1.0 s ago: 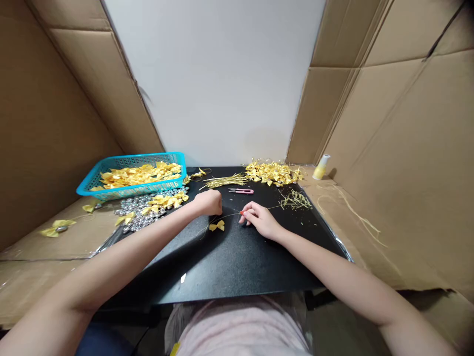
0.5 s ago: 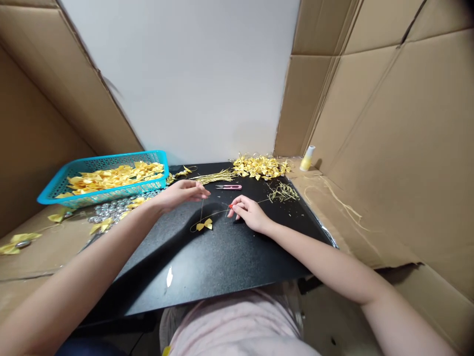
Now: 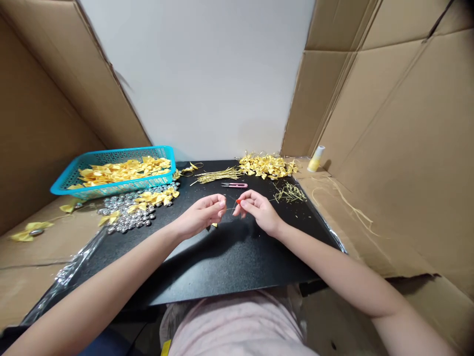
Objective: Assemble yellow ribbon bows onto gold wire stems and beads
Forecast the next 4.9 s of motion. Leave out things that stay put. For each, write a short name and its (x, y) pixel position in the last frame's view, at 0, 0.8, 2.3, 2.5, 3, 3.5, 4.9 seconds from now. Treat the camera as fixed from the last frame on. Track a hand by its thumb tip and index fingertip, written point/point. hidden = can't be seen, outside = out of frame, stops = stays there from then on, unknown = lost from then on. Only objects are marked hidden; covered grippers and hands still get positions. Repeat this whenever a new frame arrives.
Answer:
small red needle threader: (238, 202) (237, 207) (234, 212) (231, 210) hidden hidden (239, 205)
left hand: (228, 205)/(223, 208) (224, 202)/(218, 201) (227, 205)/(226, 202) (228, 207)/(227, 204) (231, 208)/(228, 205) (232, 207)/(227, 202) (235, 212)/(229, 206)
right hand: (238, 202)/(240, 204) (240, 206)/(240, 209) (236, 208)/(233, 208) (233, 210)/(231, 210) (235, 212)/(235, 217) (235, 214)/(236, 219) (241, 201)/(238, 203)

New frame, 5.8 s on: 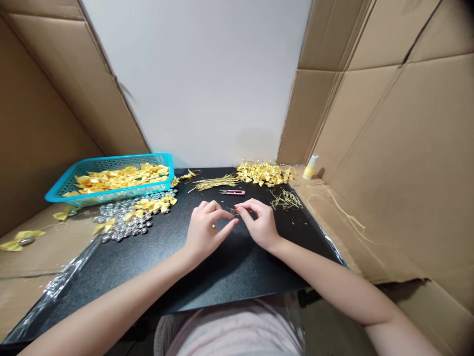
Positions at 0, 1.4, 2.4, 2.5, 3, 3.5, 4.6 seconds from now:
small red needle threader: (237, 211) (237, 213) (234, 217) (234, 217) (235, 216) (235, 214) (232, 221)
left hand: (237, 219)/(232, 220) (225, 213)/(220, 223) (227, 212)/(219, 222) (226, 212)/(220, 221) (226, 211)/(219, 223) (226, 209)/(221, 222) (225, 211)/(223, 216)
right hand: (239, 208)/(235, 212) (237, 209)/(237, 214) (234, 213)/(234, 218) (234, 213)/(234, 218) (235, 212)/(235, 219) (235, 211)/(235, 218) (228, 219)/(228, 219)

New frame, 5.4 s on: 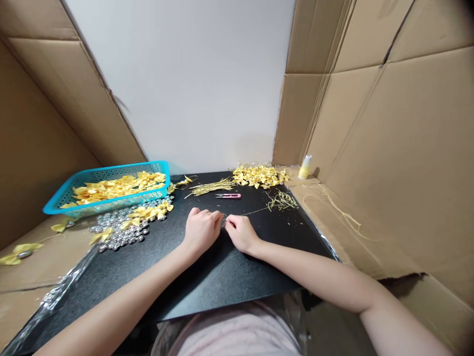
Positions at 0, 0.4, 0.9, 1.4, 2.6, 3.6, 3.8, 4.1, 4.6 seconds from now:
small red needle threader: hidden hidden hidden hidden (230, 234) (230, 219) (227, 221) (228, 223) (281, 220)
yellow thread with needle: (224, 218) (224, 218) (224, 218) (228, 218) (219, 219) (216, 220) (215, 220) (215, 219) (222, 216)
left hand: (220, 215)/(218, 223) (219, 216)/(219, 223) (220, 218)/(220, 226) (226, 218)/(226, 221) (207, 205)/(206, 210) (198, 203)/(197, 207) stops
right hand: (227, 223)/(232, 232) (227, 224)/(231, 231) (226, 224)/(229, 233) (229, 219)/(236, 230) (225, 231)/(232, 241) (228, 216)/(235, 225) (224, 220)/(231, 229) (228, 226)/(234, 234) (324, 195)/(318, 193)

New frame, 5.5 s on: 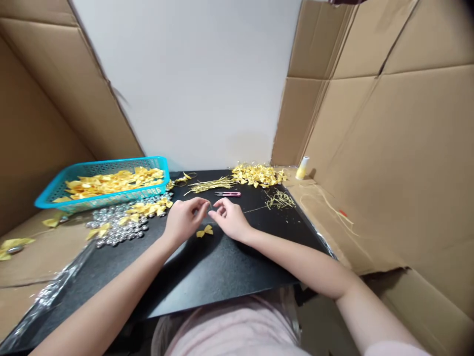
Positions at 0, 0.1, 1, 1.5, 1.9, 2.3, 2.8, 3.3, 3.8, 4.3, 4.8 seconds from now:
yellow thread with needle: (211, 208) (212, 208) (208, 210) (201, 211) (196, 214) (195, 216) (183, 220) (182, 219) (181, 215) (176, 207) (180, 188)
small clump of gold wire scraps: hidden hidden hidden (269, 202) (269, 202) (253, 203) (235, 205) (253, 203) hidden hidden hidden
left hand: (208, 205)/(208, 208) (209, 205)/(209, 209) (202, 201)/(202, 205) (193, 196)/(193, 201) (187, 193)/(188, 196) (185, 190)/(185, 193) (167, 183)/(168, 184) (165, 183)/(167, 184) (156, 179)/(159, 180) (160, 180)/(163, 182) (161, 153)/(163, 158)
right hand: (206, 216)/(210, 211) (209, 212)/(213, 212) (211, 221)/(215, 231) (212, 238)/(219, 245) (209, 254)/(219, 257) (230, 206)/(227, 209) (250, 199)/(248, 199) (232, 224)/(228, 208) (268, 195)/(263, 196) (173, 227)/(178, 222) (185, 207)/(185, 210)

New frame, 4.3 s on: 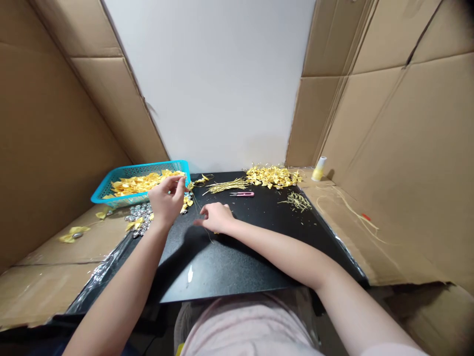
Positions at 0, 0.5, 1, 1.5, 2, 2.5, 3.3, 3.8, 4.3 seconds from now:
yellow thread with needle: (196, 205) (200, 188) (212, 185) (213, 183) (209, 183) (203, 190) (209, 186) stops
left hand: (184, 180)/(186, 182) (185, 156)/(186, 161) (198, 145)/(199, 152) (200, 144)/(202, 149) (193, 133)/(196, 141) (182, 123)/(184, 132) (193, 125)/(194, 134) stops
right hand: (193, 223)/(198, 218) (205, 205)/(204, 207) (210, 196)/(211, 198) (214, 195)/(217, 198) (216, 201)/(210, 205) (222, 209)/(215, 216) (214, 201)/(212, 202) (216, 202)/(214, 204) (224, 207)/(221, 208)

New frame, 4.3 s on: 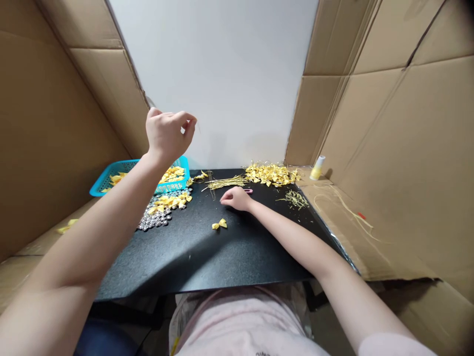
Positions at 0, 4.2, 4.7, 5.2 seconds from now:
right hand: (222, 204)/(220, 205) (345, 201)/(341, 203) (342, 202)/(339, 205) (342, 203)/(337, 206)

